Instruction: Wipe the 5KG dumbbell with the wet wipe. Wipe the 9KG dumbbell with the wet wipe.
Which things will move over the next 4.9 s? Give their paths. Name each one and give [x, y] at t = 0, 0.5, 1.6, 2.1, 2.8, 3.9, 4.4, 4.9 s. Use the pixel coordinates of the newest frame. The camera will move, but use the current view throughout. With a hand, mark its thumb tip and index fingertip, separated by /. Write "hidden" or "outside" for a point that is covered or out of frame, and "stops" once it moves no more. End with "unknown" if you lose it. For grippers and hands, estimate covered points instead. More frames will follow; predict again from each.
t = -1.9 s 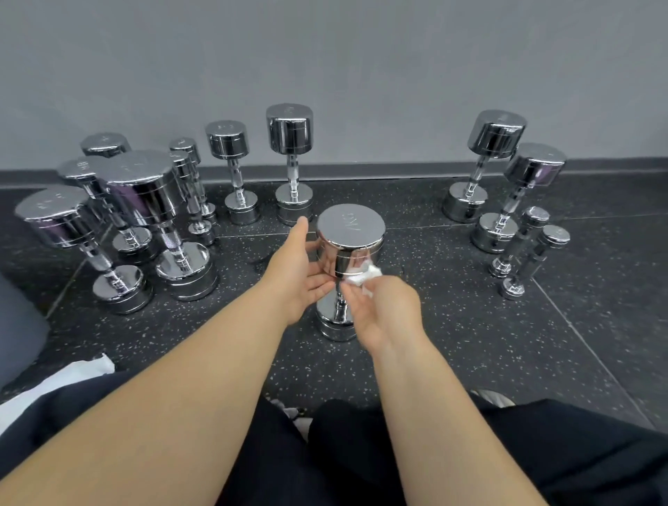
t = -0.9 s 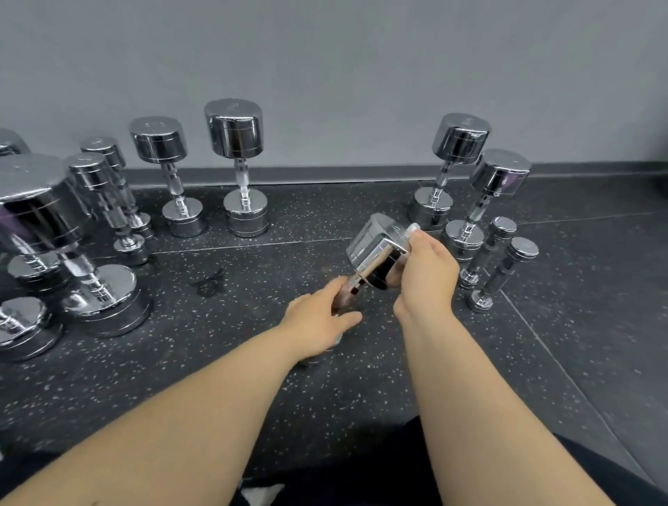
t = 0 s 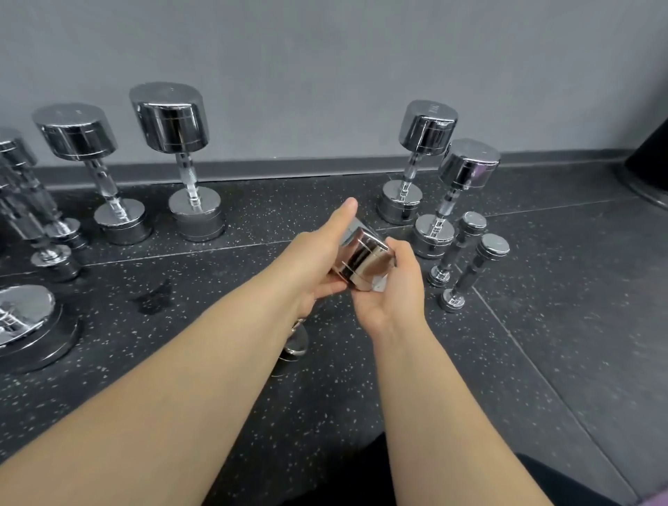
medium chrome 5KG dumbbell: [332, 287] [331, 247] [370, 176] [367, 171] [362, 169] stops
large chrome 9KG dumbbell: [184, 161] [184, 161] [184, 161] [184, 161] [184, 161] hidden [205, 295] [226, 302]
white wet wipe: [382, 280] hidden [391, 185] [383, 175] hidden hidden hidden [263, 227]
left hand: [360, 201]/[369, 243] [327, 211]/[337, 218] [385, 153]/[390, 170] [376, 127]/[377, 156] [148, 85]/[172, 116] unknown
right hand: [374, 239]/[368, 240] [337, 215]/[339, 206] [381, 153]/[378, 162] [399, 142]/[379, 153] [159, 76]/[173, 110] unknown

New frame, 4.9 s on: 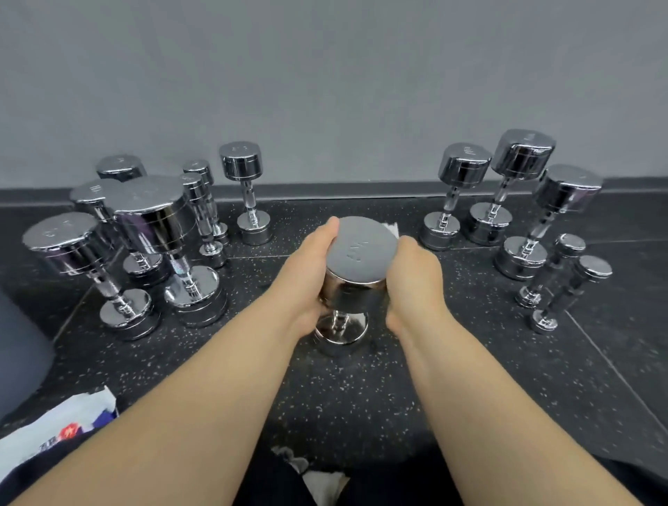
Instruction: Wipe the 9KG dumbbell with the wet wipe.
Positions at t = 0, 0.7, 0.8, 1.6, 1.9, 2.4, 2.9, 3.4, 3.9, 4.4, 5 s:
large chrome 9KG dumbbell: [351, 287] [337, 281] [336, 277] stops
white wet wipe: [390, 231] [332, 196] [351, 216] [356, 206] [355, 208] [375, 255] [386, 227] [375, 227] [347, 278] [334, 259] [347, 267]
left hand: [340, 221]/[354, 235] [309, 224]/[337, 234] [307, 226]/[334, 233] [305, 224]/[330, 232] [289, 218]/[321, 224] [298, 221]/[316, 226] [299, 222]/[316, 228] [300, 222]/[316, 223] [336, 258]/[348, 279] [331, 264]/[327, 253] [351, 255]/[336, 262]
right hand: [394, 244]/[378, 245] [344, 222]/[324, 208] [354, 222]/[336, 202] [363, 206]/[350, 190] [368, 226]/[341, 208] [371, 256]/[354, 261] [388, 216]/[358, 219] [377, 228]/[353, 237] [346, 265]/[344, 257] [366, 268]/[375, 257] [389, 271]/[385, 268]

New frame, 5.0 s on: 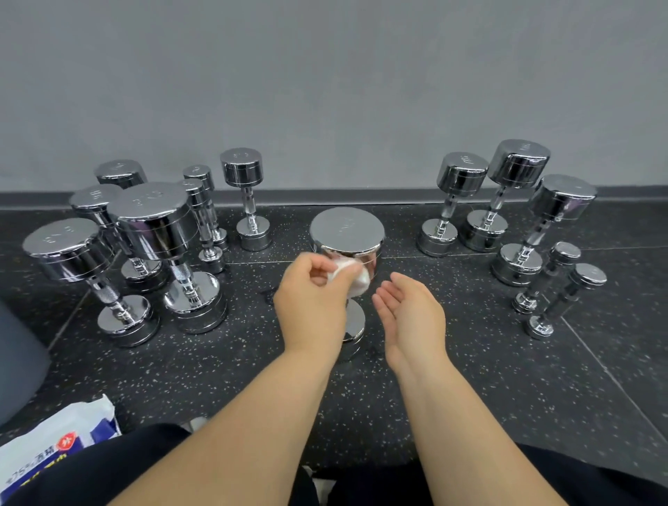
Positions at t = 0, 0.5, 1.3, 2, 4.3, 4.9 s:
white wet wipe: [352, 274] [336, 298] [384, 269] [353, 306] hidden hidden
left hand: [356, 263]/[342, 270] [340, 289]/[343, 276] [320, 279]/[333, 271] [354, 313]/[362, 300] [359, 215]/[349, 239] unknown
right hand: [392, 278]/[388, 275] [389, 265]/[374, 256] [376, 273]/[370, 263] [349, 306]/[346, 295] [408, 252]/[377, 254] [424, 277]/[390, 272]

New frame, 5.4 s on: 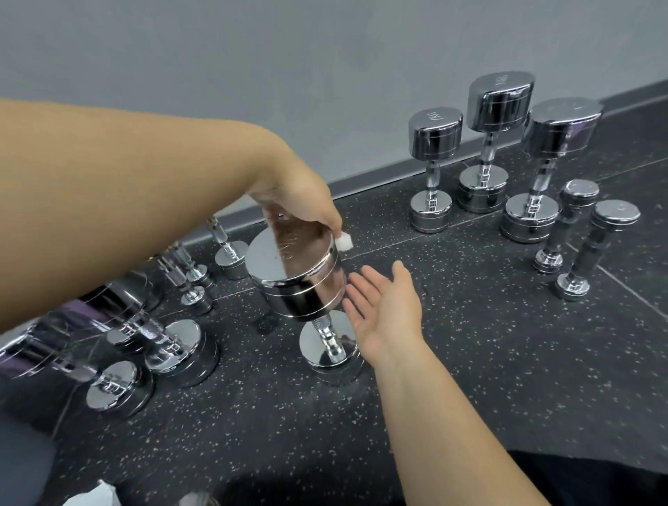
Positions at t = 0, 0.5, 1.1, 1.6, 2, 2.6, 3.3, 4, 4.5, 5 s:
large chrome 9KG dumbbell: [316, 306] [316, 306] [316, 306] [316, 306] [316, 306] [316, 306] [314, 305] [367, 291] [396, 266] [425, 296]
white wet wipe: [343, 242] [348, 250] [292, 251] [246, 252] [230, 259] [344, 247] [344, 297] [405, 210] [402, 184] [423, 226]
left hand: [343, 234]/[327, 244] [288, 215]/[302, 216] [263, 244]/[265, 244] [252, 267]/[256, 259] [252, 279]/[255, 272] [267, 286]/[272, 277] [252, 238]/[288, 255] [398, 304]/[384, 305] [405, 272]/[395, 285] [432, 294]/[430, 299]
right hand: [388, 262]/[356, 267] [341, 257]/[341, 252] [320, 232]/[311, 246] [240, 240]/[256, 256] [233, 259]/[241, 280] [343, 256]/[328, 257] [337, 249]/[317, 264] [403, 212]/[385, 200] [401, 204]/[396, 206] [453, 253]/[447, 260]

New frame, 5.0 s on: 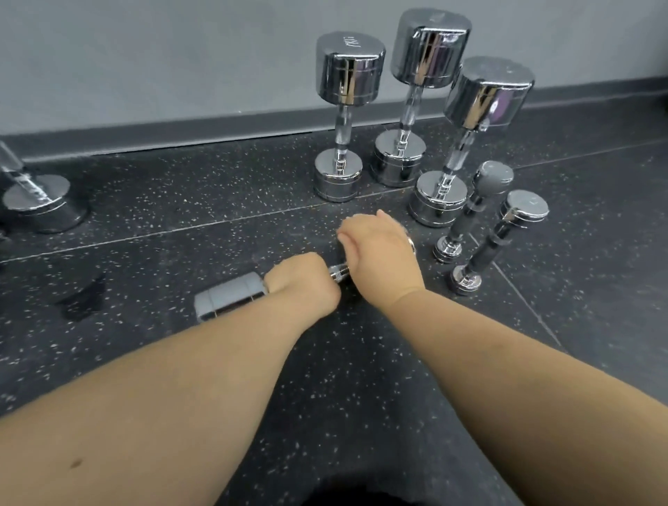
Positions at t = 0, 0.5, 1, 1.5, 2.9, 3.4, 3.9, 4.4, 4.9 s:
large chrome 9KG dumbbell: [313, 280] [314, 284] [312, 264] [293, 240] [293, 247] [309, 272] [285, 228] [280, 224] [287, 251]
white wet wipe: [312, 190] [333, 235] hidden hidden hidden hidden [297, 256] [281, 241] [272, 243]
left hand: [320, 279]/[317, 284] [295, 297]/[271, 268] [219, 229]/[229, 253] [220, 233]/[221, 225] [221, 228]/[224, 229] [251, 263]/[250, 261] [222, 215]/[223, 222] [222, 219]/[217, 196] [220, 240]/[233, 233]
right hand: [349, 231]/[343, 239] [340, 270]/[312, 256] [305, 274]/[273, 245] [277, 249]/[264, 234] [272, 242]/[265, 259] [308, 266]/[317, 277] [294, 266]/[301, 258] [277, 240]/[271, 230] [277, 243]/[261, 232]

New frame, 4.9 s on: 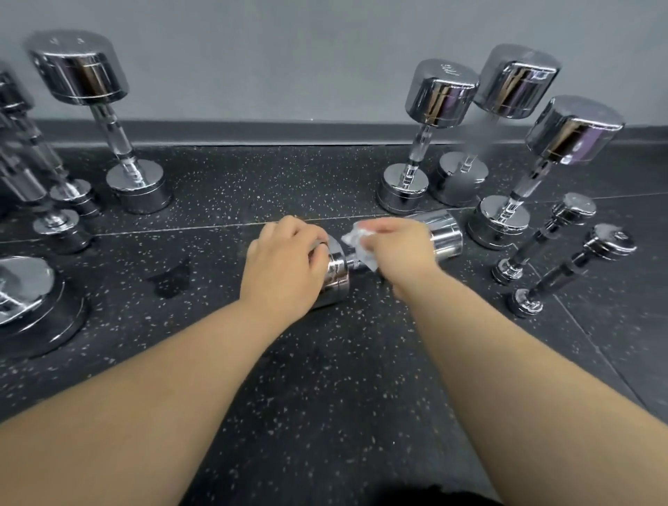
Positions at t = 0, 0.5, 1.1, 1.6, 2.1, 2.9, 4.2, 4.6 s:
large chrome 9KG dumbbell: [367, 256] [379, 263] [370, 251] [400, 240] [453, 171] [417, 242] [411, 291] [404, 294]
white wet wipe: [360, 246] [357, 269] [348, 260] [393, 197] [468, 94] [414, 179] [469, 256] [502, 156]
left hand: [319, 238]/[325, 233] [331, 314]/[282, 234] [329, 307]/[287, 244] [371, 289]/[360, 217] [433, 110]/[432, 119] [378, 182]/[405, 206] [483, 253]/[425, 255] [501, 238]/[507, 198]
right hand: [364, 247]/[352, 235] [370, 267]/[351, 254] [370, 273]/[338, 260] [377, 243]/[371, 247] [474, 107]/[474, 120] [451, 180]/[435, 201] [507, 185]/[438, 195] [464, 201]/[450, 216]

